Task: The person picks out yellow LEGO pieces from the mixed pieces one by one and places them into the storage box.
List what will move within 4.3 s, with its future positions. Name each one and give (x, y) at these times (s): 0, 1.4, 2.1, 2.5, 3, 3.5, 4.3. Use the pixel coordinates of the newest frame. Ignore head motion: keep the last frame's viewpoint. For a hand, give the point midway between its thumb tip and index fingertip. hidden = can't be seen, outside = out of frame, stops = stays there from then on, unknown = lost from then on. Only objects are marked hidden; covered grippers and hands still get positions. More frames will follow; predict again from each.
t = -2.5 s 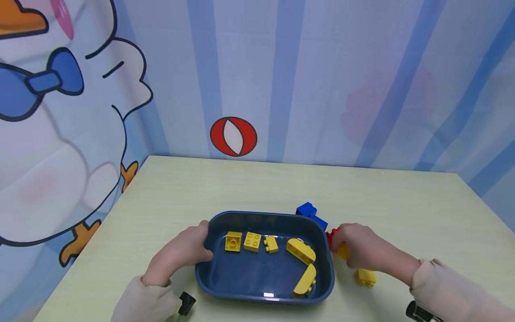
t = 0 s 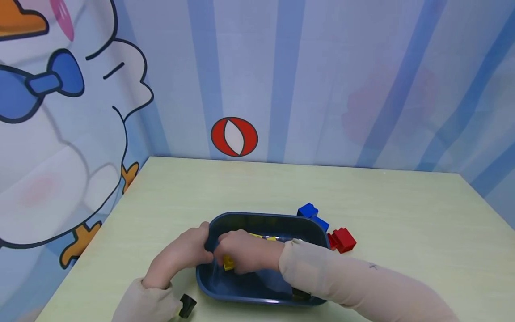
right hand: (230, 258) (230, 267) (250, 244) (273, 237) (304, 232) (341, 238) (350, 273)

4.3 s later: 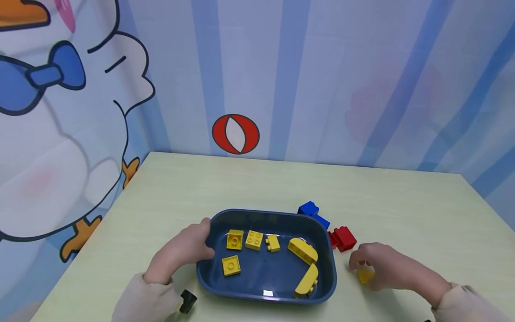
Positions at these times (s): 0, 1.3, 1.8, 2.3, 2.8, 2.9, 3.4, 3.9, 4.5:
small narrow yellow LEGO brick: (366, 276) (365, 261) (358, 244) (322, 230) (280, 240) (273, 242) (257, 259) (256, 268) (257, 268)
right hand: (350, 271) (353, 260) (346, 247) (317, 234) (278, 241) (272, 242) (256, 256) (255, 265) (255, 265)

